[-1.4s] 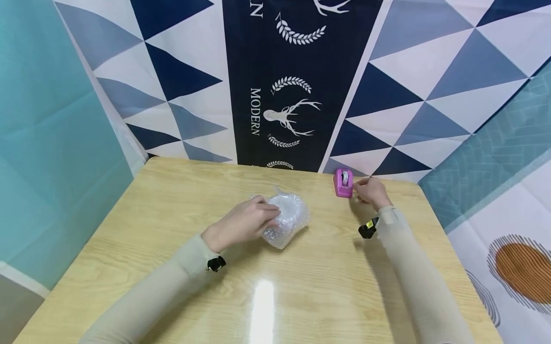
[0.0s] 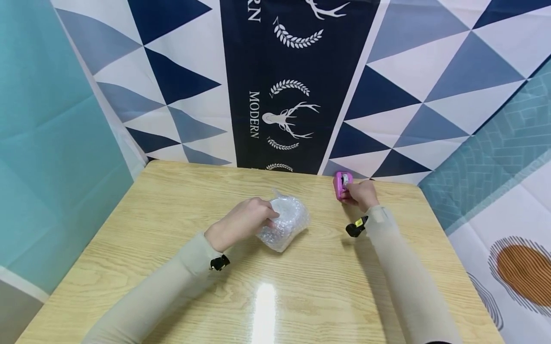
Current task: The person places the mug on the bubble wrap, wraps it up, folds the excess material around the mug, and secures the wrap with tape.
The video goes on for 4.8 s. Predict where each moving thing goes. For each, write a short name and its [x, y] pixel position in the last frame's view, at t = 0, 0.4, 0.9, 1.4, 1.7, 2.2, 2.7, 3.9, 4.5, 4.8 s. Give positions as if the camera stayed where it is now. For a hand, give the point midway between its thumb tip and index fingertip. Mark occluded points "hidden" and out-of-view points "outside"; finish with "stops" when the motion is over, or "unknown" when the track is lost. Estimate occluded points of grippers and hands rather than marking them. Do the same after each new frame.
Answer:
right hand: [354, 188] [353, 188] [353, 189] [354, 189] [354, 186] [355, 190] [358, 193] [357, 193] [362, 189] [368, 189]

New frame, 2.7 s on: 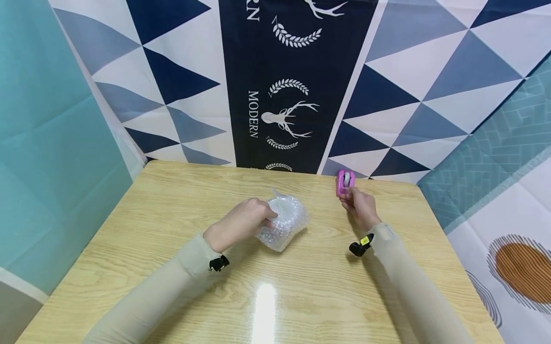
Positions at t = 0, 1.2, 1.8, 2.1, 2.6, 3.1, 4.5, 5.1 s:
right hand: [357, 192] [356, 192] [361, 188] [368, 188] [367, 195] [363, 200] [361, 204] [357, 201]

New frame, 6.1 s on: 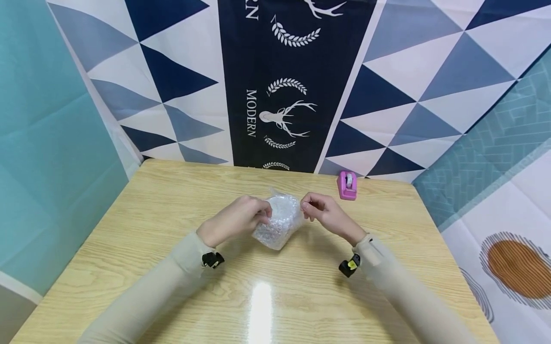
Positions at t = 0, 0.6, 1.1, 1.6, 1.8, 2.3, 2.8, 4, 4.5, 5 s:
strip of clear tape: [302, 204] [279, 206] [275, 207] [274, 206] [273, 206] [268, 206] [266, 206] [264, 211] stops
left hand: [279, 221] [276, 220] [272, 219] [277, 206] [276, 209] [275, 212] [276, 214] [265, 213] stops
right hand: [312, 209] [289, 210] [285, 211] [283, 210] [284, 210] [280, 213] [278, 215] stops

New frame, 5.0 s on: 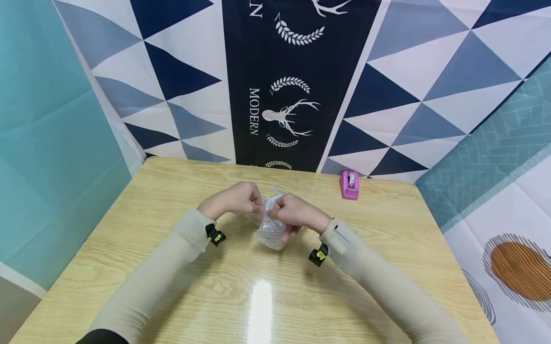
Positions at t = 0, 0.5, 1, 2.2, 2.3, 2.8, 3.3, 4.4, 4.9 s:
bubble-wrapped mug: [271, 224] [272, 223] [272, 223] [274, 223] [275, 222] [283, 221] stops
left hand: [267, 211] [268, 209] [268, 209] [267, 211] [267, 209] [286, 222] stops
right hand: [281, 217] [282, 212] [284, 214] [288, 213] [290, 212] [318, 201] [363, 189] stops

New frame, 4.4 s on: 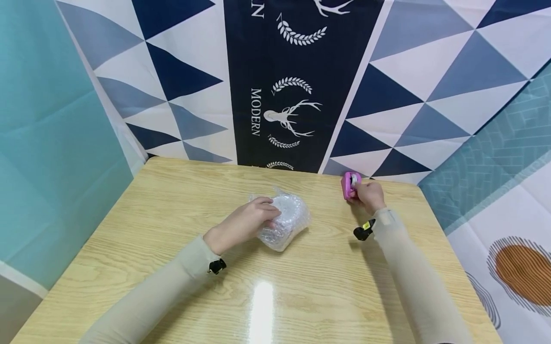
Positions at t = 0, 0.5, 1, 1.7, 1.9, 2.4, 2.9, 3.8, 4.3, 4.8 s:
right hand: [361, 187] [363, 190] [366, 186] [368, 186] [369, 187] [366, 190] [365, 190] [369, 190] [362, 194] [365, 198]

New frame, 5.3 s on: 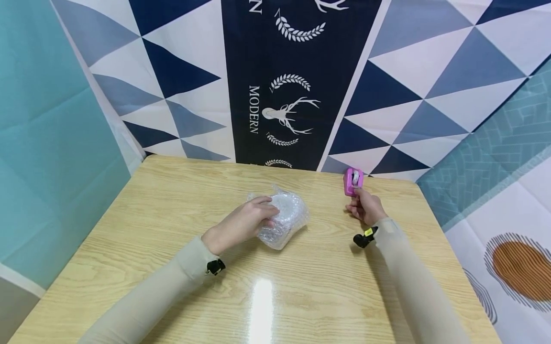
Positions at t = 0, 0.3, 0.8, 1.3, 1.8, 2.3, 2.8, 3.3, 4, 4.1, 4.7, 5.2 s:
strip of clear tape: [355, 192] [356, 192] [357, 197] [333, 197] [305, 191] [287, 192] [278, 193] [270, 188] [271, 191] [271, 192] [269, 195] [268, 196]
left hand: [285, 221] [285, 220] [284, 219] [282, 217] [293, 194] [291, 196] [279, 196] [272, 192] [275, 200] [276, 203] stops
right hand: [362, 193] [362, 194] [364, 192] [342, 197] [319, 193] [301, 194] [296, 195] [287, 180] [283, 178] [282, 180] [279, 184] [279, 187]

